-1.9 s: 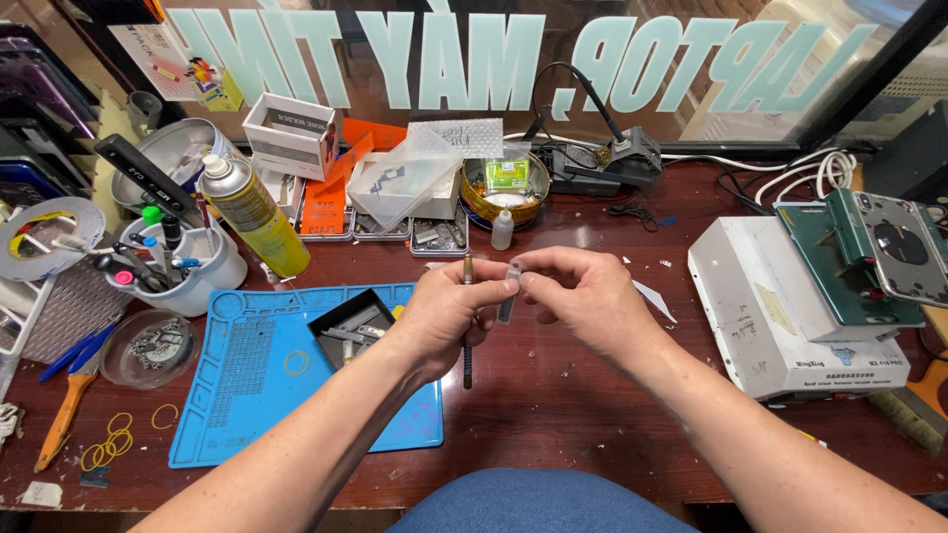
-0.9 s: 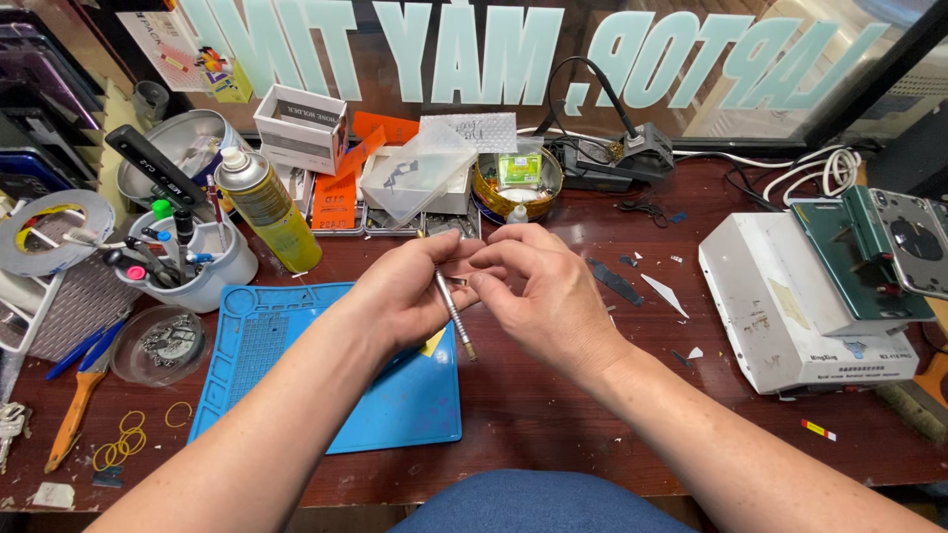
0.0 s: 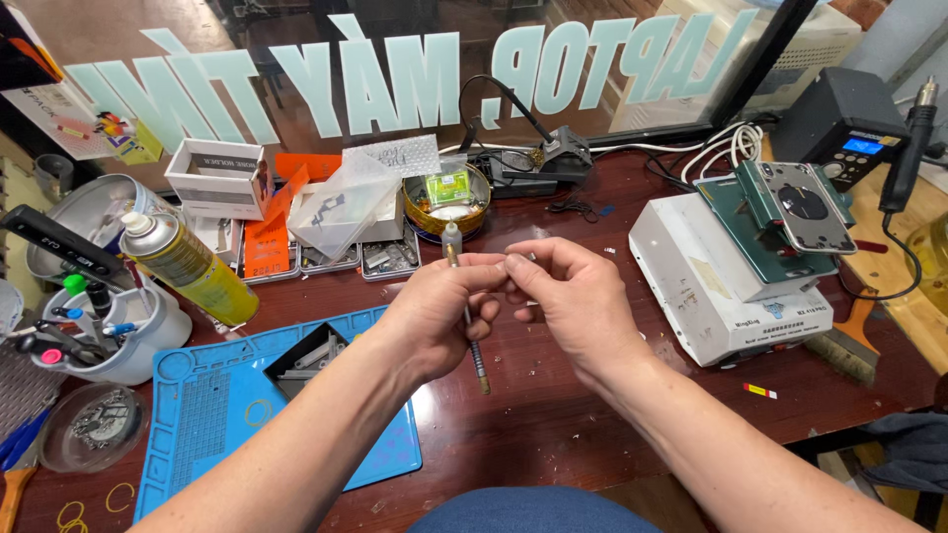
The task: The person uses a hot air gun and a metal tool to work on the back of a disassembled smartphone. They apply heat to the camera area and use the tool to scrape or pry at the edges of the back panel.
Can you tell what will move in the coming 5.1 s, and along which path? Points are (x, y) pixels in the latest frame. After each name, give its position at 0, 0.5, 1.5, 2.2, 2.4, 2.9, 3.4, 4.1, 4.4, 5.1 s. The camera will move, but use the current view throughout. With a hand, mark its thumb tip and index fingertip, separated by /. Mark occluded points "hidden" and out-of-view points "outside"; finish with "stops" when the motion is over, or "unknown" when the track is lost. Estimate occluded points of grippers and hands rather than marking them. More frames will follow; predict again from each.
metal craft knife handle: (471, 329) (483, 311) (476, 302) (471, 309) (476, 308) (477, 314) (505, 318) (737, 293) outside (887, 223)
small flat metal blade: (512, 264) (577, 218) (516, 225) (515, 231) (519, 230) (529, 221) (551, 246) (794, 227) (936, 204) (858, 182)
left hand: (501, 267)/(506, 263) (508, 236)/(526, 246) (510, 249)/(522, 275) (510, 253)/(525, 275) (500, 253)/(511, 261) (495, 263)/(509, 273) (520, 313)/(525, 309) (758, 299)/(743, 296) (819, 210)/(804, 191) (806, 198)/(794, 195)
right hand: (512, 262)/(504, 259) (587, 205)/(586, 210) (530, 205)/(525, 208) (525, 219)/(518, 224) (524, 215)/(518, 222) (514, 241)/(513, 253) (531, 262)/(534, 278) (782, 239)/(765, 251) outside/(917, 221) (884, 208)/(867, 201)

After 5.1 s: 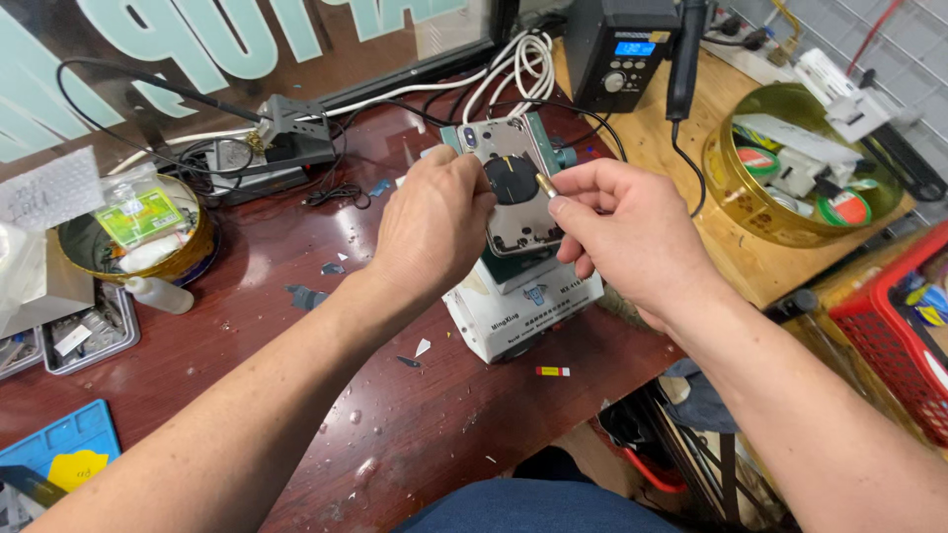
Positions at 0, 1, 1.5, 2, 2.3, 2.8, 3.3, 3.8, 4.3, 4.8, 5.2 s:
metal craft knife handle: (570, 216) (623, 170) (633, 170) (618, 167) (597, 180) (540, 170) (519, 167) stops
small flat metal blade: (530, 164) (580, 122) (591, 116) (580, 119) (559, 132) (501, 141) (484, 147) stops
left hand: (486, 191)/(475, 188) (562, 191)/(521, 140) (484, 124)/(470, 132) (401, 194)/(381, 157) (523, 211)/(491, 156) (472, 155)/(435, 122) (475, 159)/(444, 117) (479, 160)/(450, 115) stops
right hand: (558, 200)/(552, 184) (613, 163)/(598, 144) (622, 159)/(611, 140) (606, 159)/(595, 135) (586, 172)/(576, 150) (530, 169)/(518, 157) (523, 172)/(509, 161) (518, 164)/(509, 160) (513, 169)/(504, 161) (517, 166)/(505, 159) (521, 164)/(509, 154)

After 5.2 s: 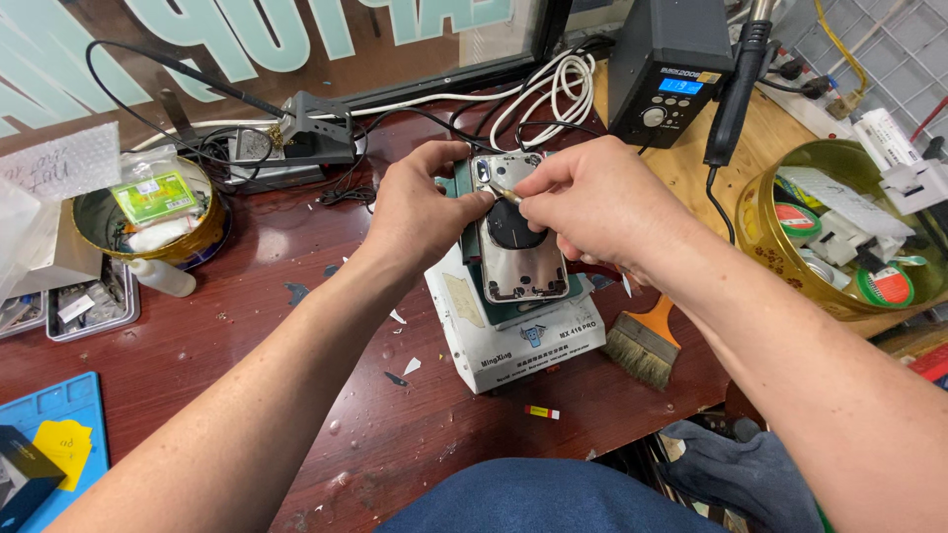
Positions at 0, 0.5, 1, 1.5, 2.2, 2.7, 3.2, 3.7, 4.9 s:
metal craft knife handle: (527, 206) (544, 206) (549, 193) (662, 227) (574, 227) (520, 211) (515, 208) (514, 207) (518, 216)
small flat metal blade: (495, 187) (502, 185) (506, 180) (554, 189) (509, 156) (498, 178) stops
left hand: (490, 200)/(467, 149) (488, 203)/(467, 152) (491, 206)/(472, 156) (545, 187)/(542, 206) (480, 151)/(485, 163) (484, 175)/(470, 129) (478, 168)/(476, 139) stops
right hand: (527, 212)/(517, 198) (543, 207)/(526, 199) (555, 193)/(530, 182) (618, 198)/(577, 196) (539, 177)/(509, 166) (525, 212)/(508, 179) (513, 212)/(500, 178) (510, 206)/(503, 176) (503, 202)/(495, 171)

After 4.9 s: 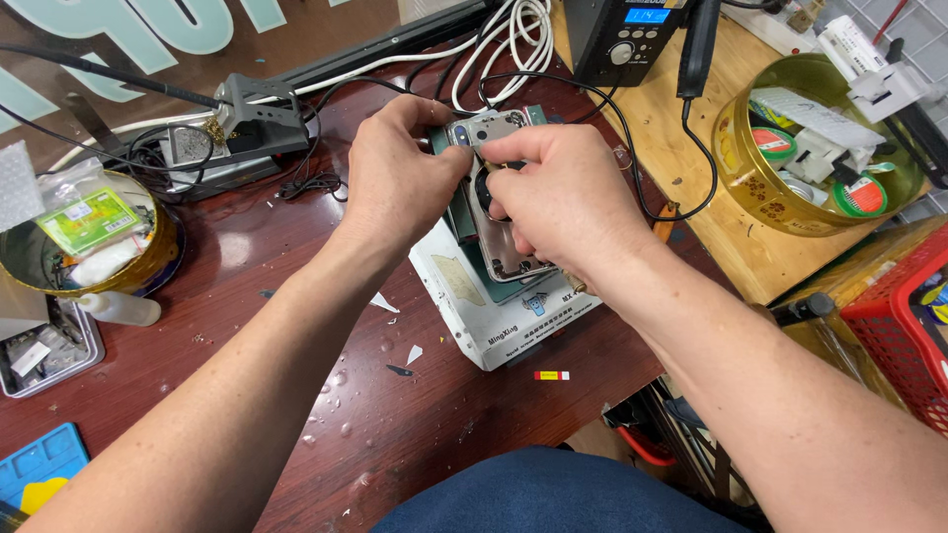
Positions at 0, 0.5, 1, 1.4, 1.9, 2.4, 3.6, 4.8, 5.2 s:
metal craft knife handle: (511, 200) (517, 211) (518, 213) (516, 210) (517, 209) (522, 192) (559, 127) (546, 118) (539, 122)
small flat metal blade: (478, 154) hidden hidden hidden hidden hidden (512, 128) (510, 126) (503, 131)
left hand: (457, 150)/(441, 118) (447, 148)/(442, 122) (450, 149)/(444, 122) (450, 150)/(444, 121) (453, 151)/(444, 123) (456, 149)/(444, 121) (435, 140)/(413, 119) (460, 154)/(445, 150) (462, 155)/(448, 151)
right hand: (493, 186)/(477, 151) (490, 175)/(475, 155) (491, 175)/(475, 153) (487, 169)/(472, 153) (490, 169)/(473, 148) (491, 160)/(470, 138) (558, 132)/(540, 114) (550, 112)/(520, 115) (542, 114)/(515, 118)

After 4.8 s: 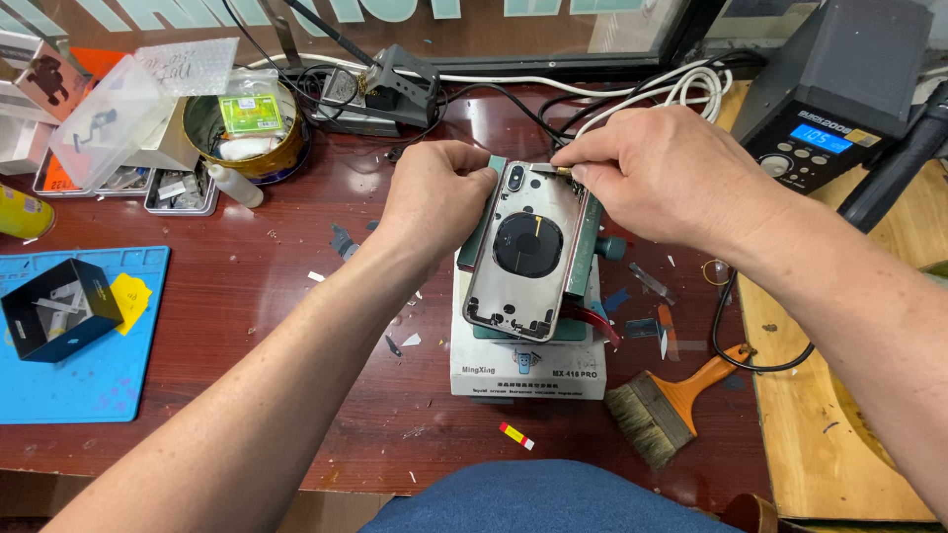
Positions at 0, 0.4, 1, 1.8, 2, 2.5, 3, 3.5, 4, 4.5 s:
metal craft knife handle: (581, 173) (575, 175) (573, 174) (581, 87) (688, 124) (658, 53) (592, 77) (590, 78) (575, 75) (568, 73)
small flat metal blade: (542, 167) (538, 170) (535, 170) (529, 82) (612, 26) (600, 81) (535, 148) stops
left hand: (493, 174)/(488, 165) (493, 176)/(490, 167) (493, 177)/(486, 164) (494, 170)/(489, 159) (502, 158)/(503, 162) (520, 139)/(520, 141) (497, 163)/(495, 163) stops
right hand: (582, 170)/(560, 161) (577, 168)/(558, 162) (574, 175)/(555, 163) (578, 103)/(556, 88) (632, 73)/(613, 53) (666, 53)/(639, 61) (565, 93)/(562, 86) (560, 96)/(560, 97) (546, 95)/(547, 98) (541, 94)/(542, 99)

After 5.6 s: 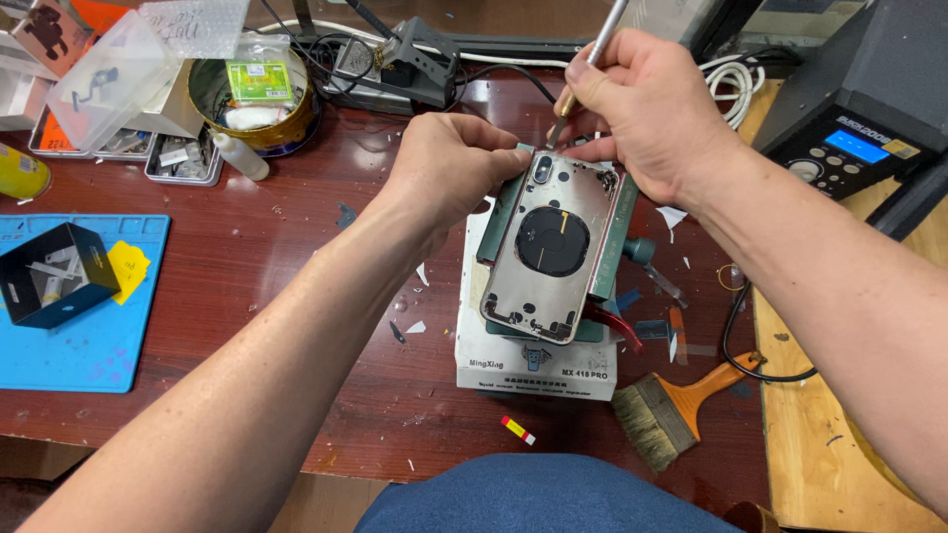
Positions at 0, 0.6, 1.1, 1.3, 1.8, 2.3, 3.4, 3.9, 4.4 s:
metal craft knife handle: (595, 53) (708, 69) (649, 57) (661, 122) (596, 209) (557, 233) (737, 113) (767, 51) (753, 49)
small flat metal blade: (554, 133) (579, 136) (563, 130) (555, 146) hidden hidden (613, 114) (608, 113) (606, 97)
left hand: (527, 156)/(518, 153) (540, 136)/(536, 146) (520, 144)/(522, 132) (508, 140)/(515, 120) (529, 149)/(540, 142) (529, 151)/(545, 149) (536, 146)/(532, 145) (534, 140)/(535, 137) (510, 50)/(498, 73)
right hand: (577, 61)/(574, 68) (644, 89)/(635, 80) (604, 90)/(597, 76) (589, 151)/(581, 133) (555, 201)/(550, 167) (542, 210)/(532, 182) (659, 115)/(649, 95) (710, 55)/(695, 60) (703, 47)/(689, 46)

